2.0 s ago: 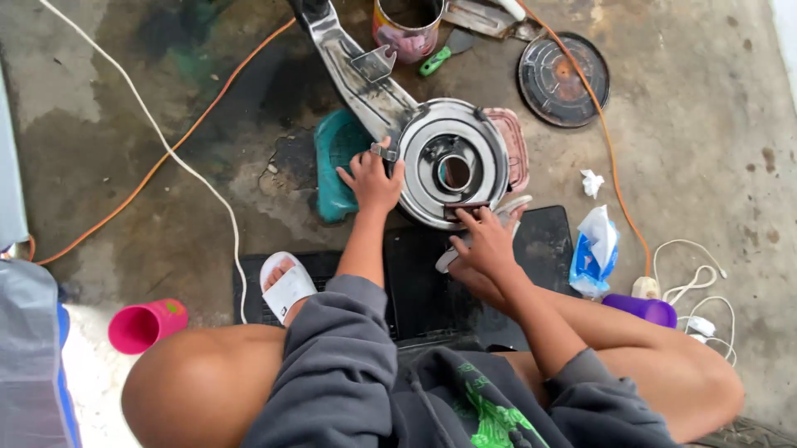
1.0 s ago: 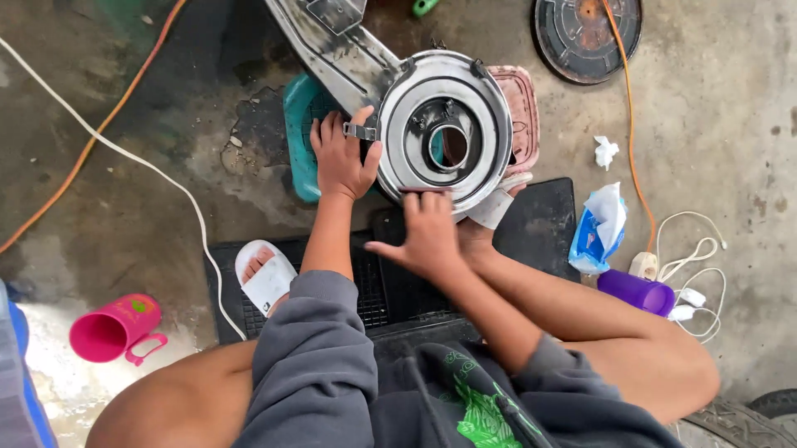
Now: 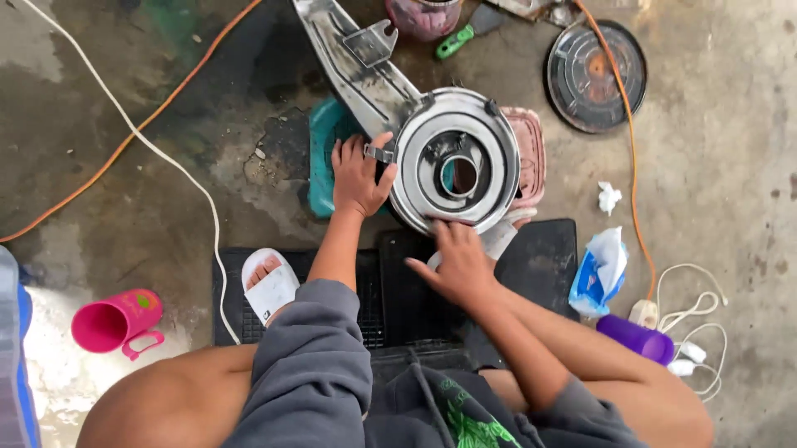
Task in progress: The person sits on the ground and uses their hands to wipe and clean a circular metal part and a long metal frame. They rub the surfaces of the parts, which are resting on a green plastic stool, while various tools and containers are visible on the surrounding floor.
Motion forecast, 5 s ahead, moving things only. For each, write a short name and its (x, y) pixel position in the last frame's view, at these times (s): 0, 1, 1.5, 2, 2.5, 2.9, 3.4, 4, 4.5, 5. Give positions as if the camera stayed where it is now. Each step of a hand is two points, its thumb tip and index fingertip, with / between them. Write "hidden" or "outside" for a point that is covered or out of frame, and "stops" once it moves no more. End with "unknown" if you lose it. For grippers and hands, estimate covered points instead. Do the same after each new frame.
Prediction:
small dark red sandpaper piece: (452, 223) (472, 224) (479, 219) (479, 225) (473, 224) (455, 227) (470, 226) (478, 228) (473, 230) (467, 231)
right hand: (408, 264)/(437, 223) (447, 265)/(463, 230) (457, 252)/(473, 228) (451, 256)/(469, 230) (447, 259)/(465, 230) (430, 268)/(444, 229) (445, 255)/(458, 233) (450, 247)/(469, 236) (447, 236)/(464, 235) (439, 244)/(449, 238)

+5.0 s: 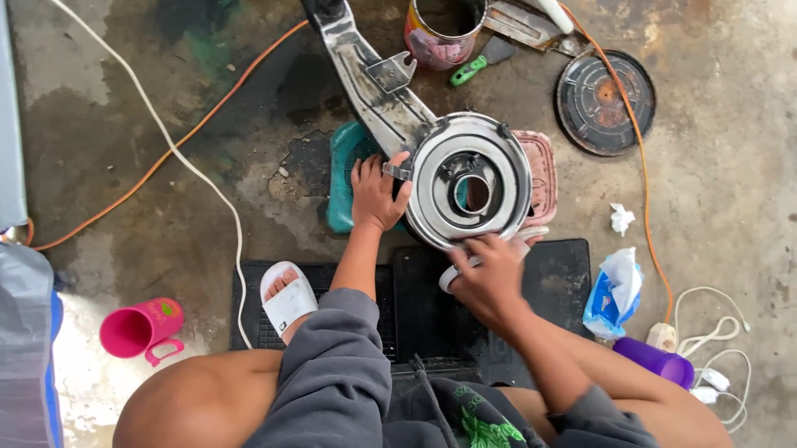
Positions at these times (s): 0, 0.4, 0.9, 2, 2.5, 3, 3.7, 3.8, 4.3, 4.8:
small dark red sandpaper piece: (473, 240) (485, 235) (487, 234) (449, 237) (445, 239) (448, 233) (482, 234) (471, 235) (461, 235) (447, 231)
right hand: (447, 253)/(456, 247) (467, 252)/(479, 241) (466, 253)/(483, 241) (408, 272)/(434, 239) (407, 273)/(435, 238) (411, 275)/(434, 233) (460, 266)/(476, 238) (435, 266)/(453, 239) (425, 269)/(442, 239) (414, 273)/(436, 233)

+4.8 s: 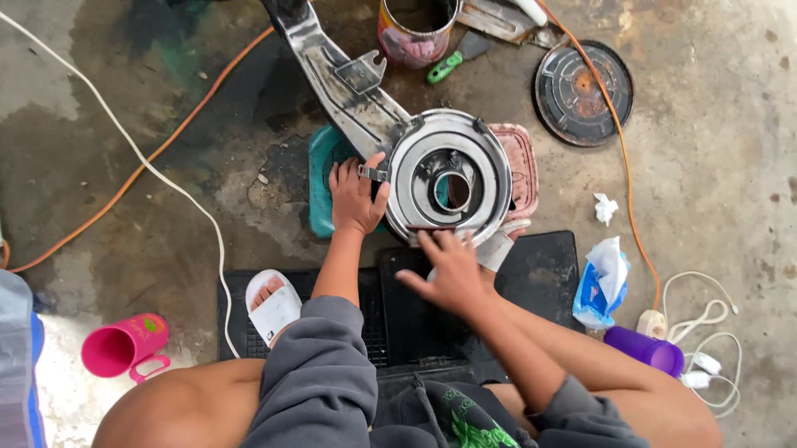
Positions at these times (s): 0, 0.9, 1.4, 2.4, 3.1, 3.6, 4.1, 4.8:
small dark red sandpaper piece: (431, 233) (457, 235) (448, 234) (428, 239) (452, 243) (424, 235) (428, 238) (453, 240)
right hand: (400, 277)/(420, 235) (440, 292)/(448, 240) (422, 286)/(438, 237) (394, 287)/(415, 237) (431, 275)/(444, 242) (403, 276)/(423, 236) (404, 279)/(424, 239) (442, 263)/(450, 243)

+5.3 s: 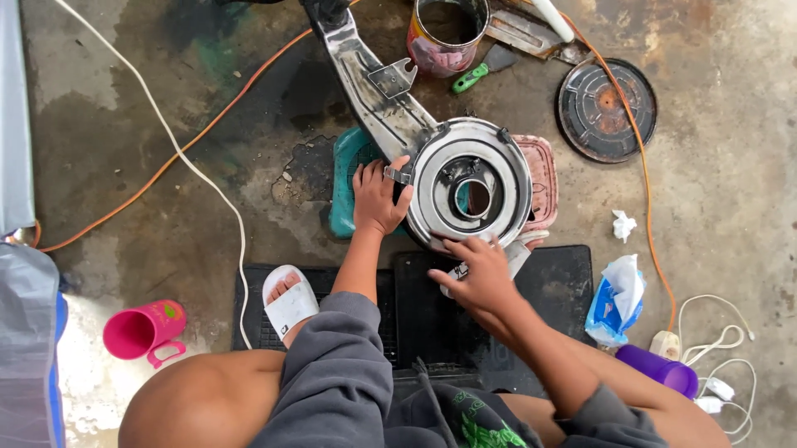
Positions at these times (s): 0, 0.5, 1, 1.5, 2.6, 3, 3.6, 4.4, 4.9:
small dark red sandpaper piece: (448, 243) (441, 241) (441, 244) (448, 245) (444, 245) (442, 238) (419, 225) (455, 245) (443, 238)
right hand: (431, 276)/(444, 243) (425, 284)/(440, 245) (417, 289)/(437, 247) (423, 283)/(443, 250) (417, 285)/(444, 253) (425, 280)/(442, 243) (410, 254)/(428, 240) (444, 273)/(457, 254) (433, 263)/(445, 242)

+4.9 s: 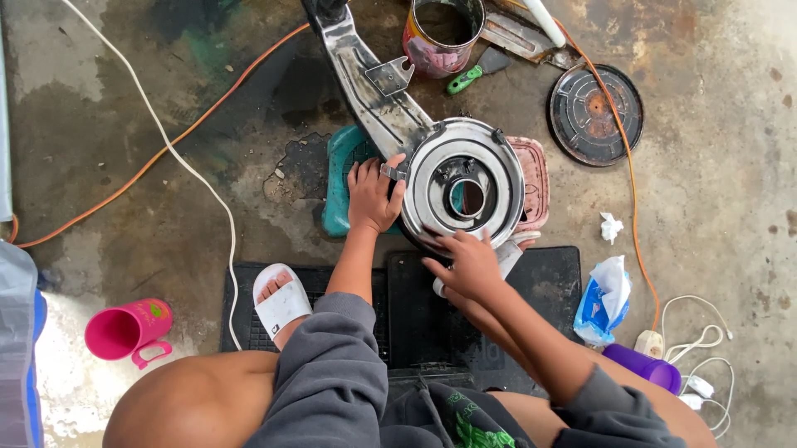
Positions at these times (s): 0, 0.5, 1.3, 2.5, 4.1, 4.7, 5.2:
small dark red sandpaper piece: (437, 238) (447, 242) (475, 244) (420, 228) (417, 227) (461, 245) (436, 236)
right hand: (427, 263)/(439, 242) (426, 277)/(447, 251) (451, 262)/(468, 247) (398, 270)/(421, 238) (431, 270)/(436, 251) (422, 268)/(431, 240) (429, 273)/(439, 241)

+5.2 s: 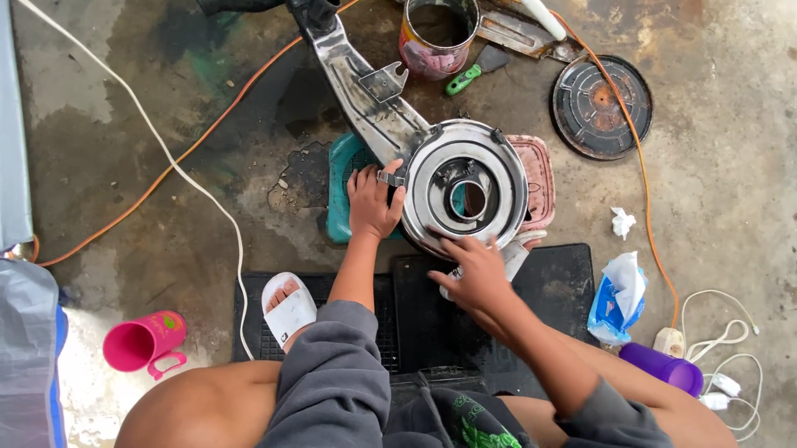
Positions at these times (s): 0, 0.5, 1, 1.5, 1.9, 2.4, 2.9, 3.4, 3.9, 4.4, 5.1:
small dark red sandpaper piece: (440, 238) (439, 241) (456, 247) (427, 238) (459, 248) (436, 245) (471, 252) (428, 242) (471, 252) (423, 232) (443, 246)
right hand: (434, 275)/(443, 242) (430, 280)/(441, 249) (459, 280)/(458, 247) (424, 282)/(431, 240) (467, 281)/(461, 250) (436, 285)/(438, 246) (483, 278)/(476, 252) (422, 276)/(432, 248) (475, 277)/(475, 254) (411, 271)/(429, 249) (440, 285)/(449, 250)

